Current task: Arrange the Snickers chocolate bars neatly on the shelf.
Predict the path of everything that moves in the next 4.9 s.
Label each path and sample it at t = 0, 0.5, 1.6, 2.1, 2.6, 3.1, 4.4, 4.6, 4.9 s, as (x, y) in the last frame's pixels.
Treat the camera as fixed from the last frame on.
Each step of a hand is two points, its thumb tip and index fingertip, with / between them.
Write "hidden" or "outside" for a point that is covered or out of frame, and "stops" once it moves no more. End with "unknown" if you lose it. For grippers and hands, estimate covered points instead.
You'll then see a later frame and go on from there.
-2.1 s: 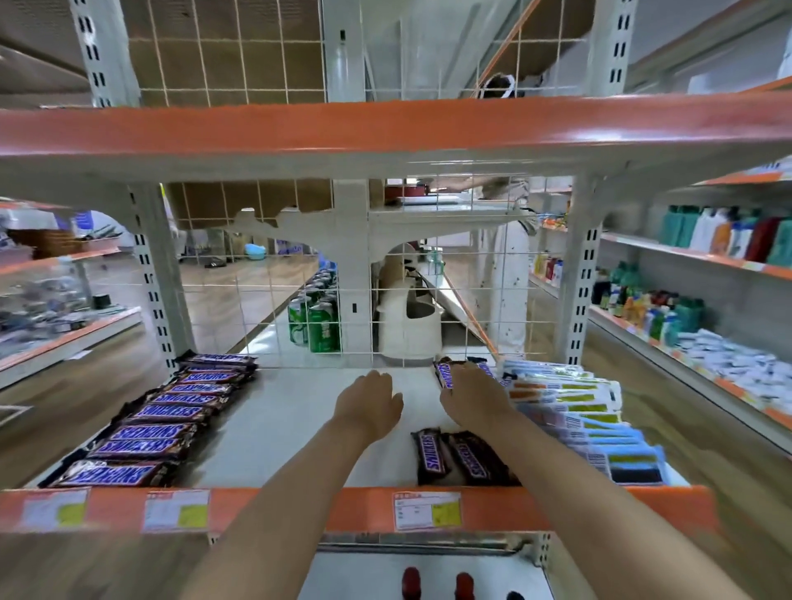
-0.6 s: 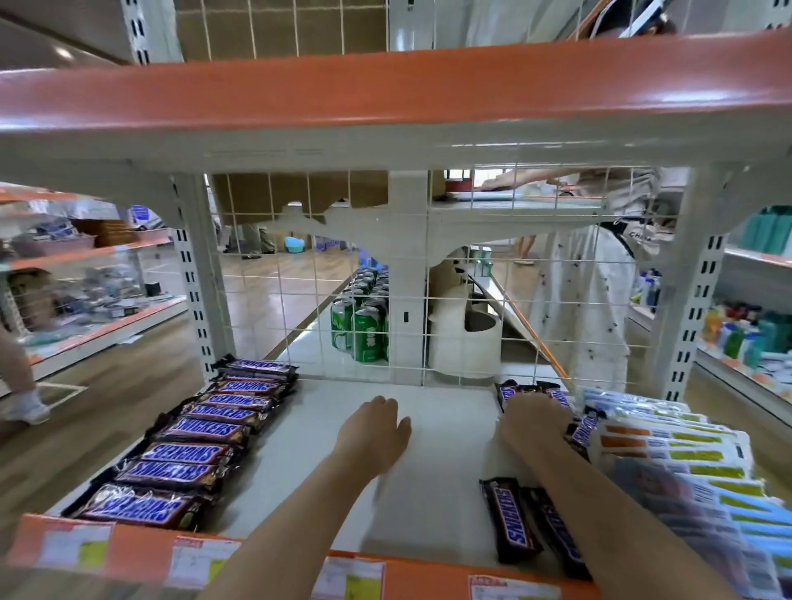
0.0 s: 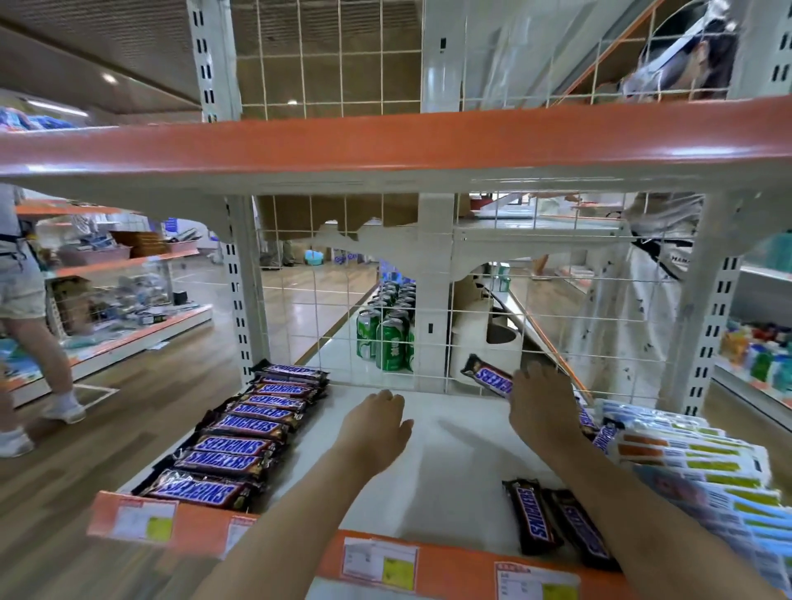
large Snickers bar: (497, 380) (430, 400) (395, 437) (402, 411) (387, 423) (352, 422) (277, 382) (279, 380) (285, 379)
left hand: (411, 413)/(397, 407) (396, 421)/(387, 365) (366, 436)/(357, 410) (355, 431)/(337, 415) (337, 420)/(340, 436) (308, 417)/(305, 433) (248, 384)/(254, 374) (253, 383)/(253, 370) (271, 368)/(263, 361)
right hand: (514, 402)/(519, 387) (463, 413)/(458, 388) (434, 424)/(432, 436) (446, 403)/(442, 413) (430, 408)/(427, 420) (394, 408)/(389, 424) (302, 389)/(314, 391) (303, 383)/(316, 389) (319, 370)/(330, 373)

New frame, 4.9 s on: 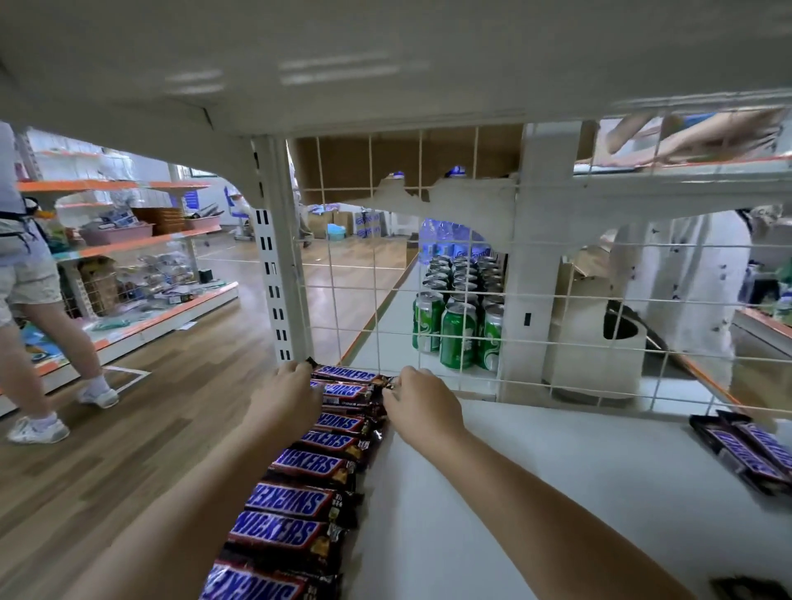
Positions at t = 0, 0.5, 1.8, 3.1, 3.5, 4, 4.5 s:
slim Snickers bar: (738, 452) (738, 452) (739, 447) (645, 404) (571, 445) (539, 453) (566, 469)
left hand: (322, 375)/(310, 364) (448, 422)/(430, 407) (650, 487)/(606, 457) (562, 469)/(533, 440) (575, 477)/(548, 388) (529, 480)/(497, 440) (553, 499)/(515, 431)
right hand: (388, 379)/(400, 381) (494, 440)/(493, 415) outside (738, 488)/(723, 443) (652, 477)/(623, 439) (667, 448)/(630, 421) (629, 451)/(612, 471)

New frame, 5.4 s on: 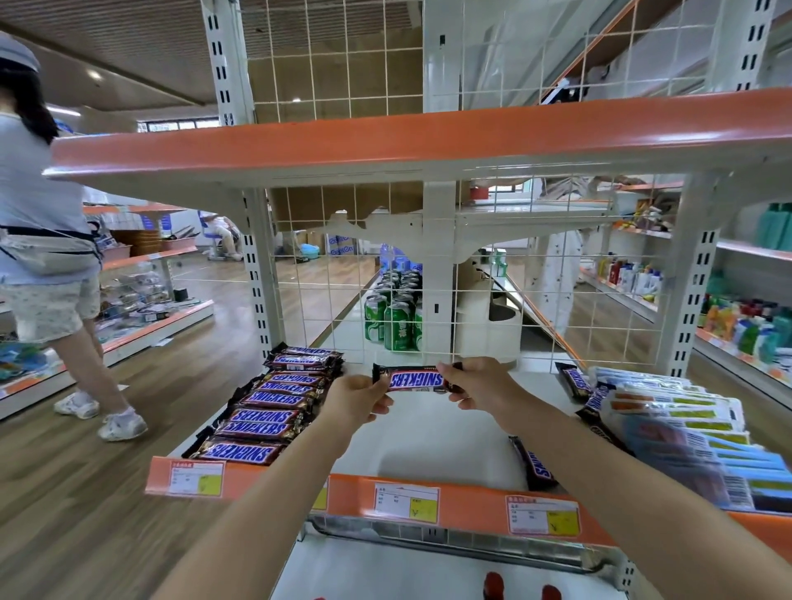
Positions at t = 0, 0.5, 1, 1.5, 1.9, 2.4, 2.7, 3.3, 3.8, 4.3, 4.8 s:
slim Snickers bar: (415, 380) (392, 385) (382, 376) (384, 369) stops
small Snickers bar: (536, 464) (536, 464) (536, 464) (536, 464) (536, 464) (536, 464) (536, 464) (513, 417) (439, 401) (422, 400) (442, 389)
left hand: (387, 377)/(389, 394) (365, 375)/(367, 393) (355, 370)/(356, 379) (353, 368)/(359, 369) (365, 367)/(369, 369) (460, 403)/(453, 392) (461, 411)/(450, 403) (438, 406)/(427, 389) (424, 432)/(418, 380) (416, 406)/(405, 385) (430, 398)/(400, 373)
right hand: (435, 363)/(436, 379) (415, 384)/(415, 381) (403, 378)/(407, 374) (400, 364)/(405, 372) (427, 357)/(430, 370) (510, 387)/(517, 401) (528, 422)/(558, 439) (509, 432)/(525, 415) (461, 419)/(468, 404) (451, 366)/(451, 389) (464, 378)/(458, 383)

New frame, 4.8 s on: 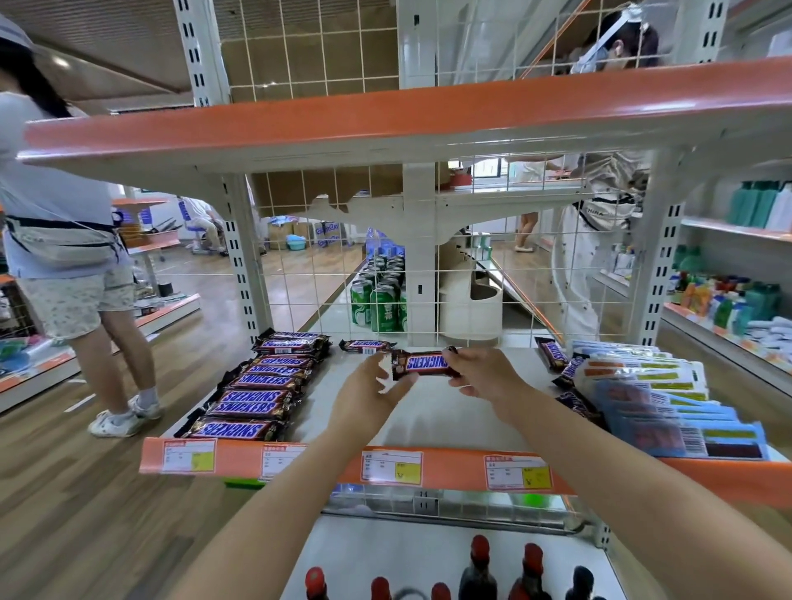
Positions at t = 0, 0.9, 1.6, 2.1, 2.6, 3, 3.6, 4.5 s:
small Snickers bar: (550, 429) (550, 429) (550, 429) (550, 429) (550, 429) (547, 416) (497, 387) (430, 379)
left hand: (413, 371)/(384, 350) (413, 367)/(415, 375) (399, 345)/(400, 349) (427, 350)/(426, 354) (478, 374)/(468, 370) (492, 396)/(479, 390) (442, 395)/(432, 375) (419, 391)/(405, 366)
right hand: (445, 351)/(439, 356) (449, 366)/(449, 368) (437, 350)/(435, 348) (444, 350)/(444, 342) (519, 366)/(525, 365) (543, 430)/(566, 420) (508, 399)/(518, 384) (446, 352)/(451, 359)

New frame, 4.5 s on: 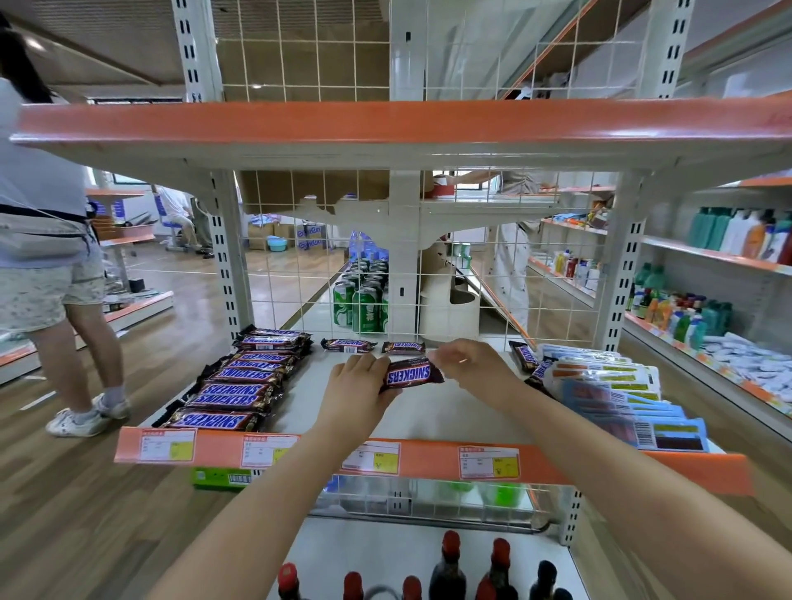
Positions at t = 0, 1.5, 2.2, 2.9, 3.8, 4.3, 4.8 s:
small Snickers bar: (410, 374) (406, 367) (407, 358) stops
small Snickers bar: (551, 415) (551, 415) (551, 415) (551, 415) (532, 409) (474, 381) (412, 383)
left hand: (399, 385)/(386, 361) (385, 361)/(381, 376) (380, 339)/(376, 353) (484, 384)/(467, 381) (465, 390)/(447, 388) (438, 392)/(428, 367) (409, 385)/(403, 364)
right hand: (425, 348)/(430, 356) (423, 364)/(431, 355) (429, 348)/(436, 348) (519, 375)/(530, 380) (540, 407)/(541, 401) (495, 408)/(490, 389) (449, 407)/(432, 380)

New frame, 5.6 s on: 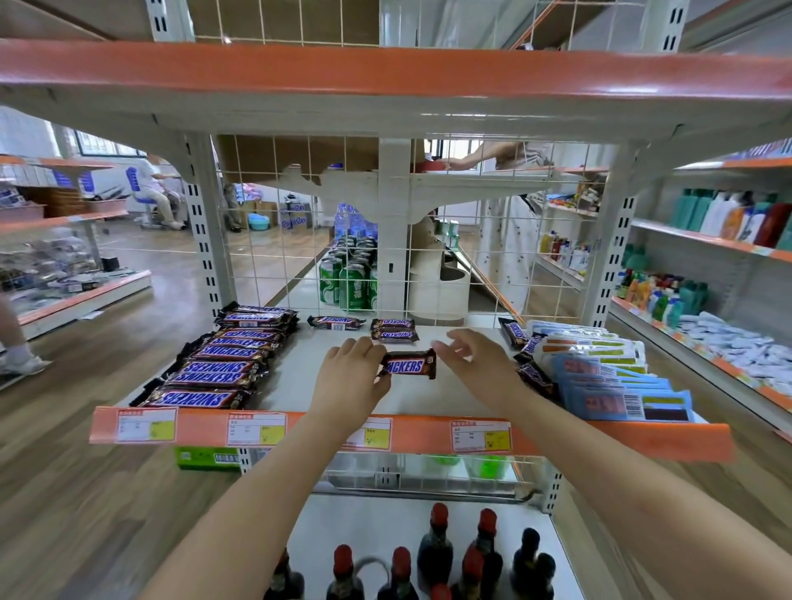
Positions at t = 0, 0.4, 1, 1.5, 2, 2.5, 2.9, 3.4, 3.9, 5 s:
small Snickers bar: (405, 365) (404, 364) (403, 347) (402, 351) (396, 352) (394, 344) stops
small Snickers bar: (536, 379) (536, 379) (536, 379) (536, 379) (536, 379) (536, 379) (536, 379) (536, 379) hidden (459, 346)
left hand: (379, 396)/(378, 375) (386, 374)/(380, 357) (387, 350)/(390, 367) (376, 353)/(384, 371) (374, 354)/(367, 368) (372, 340)/(364, 352) (374, 329)/(365, 337) (424, 359)/(413, 348) (428, 365)/(415, 350) (407, 359)/(391, 357)
right hand: (434, 343)/(443, 336) (428, 348)/(431, 354) (434, 336)/(430, 336) (430, 342)/(428, 347) (419, 350)/(418, 347) (418, 341)/(418, 342) (429, 334)/(429, 336) (458, 361)/(459, 358) (525, 366)/(526, 360) (466, 367)/(460, 337)

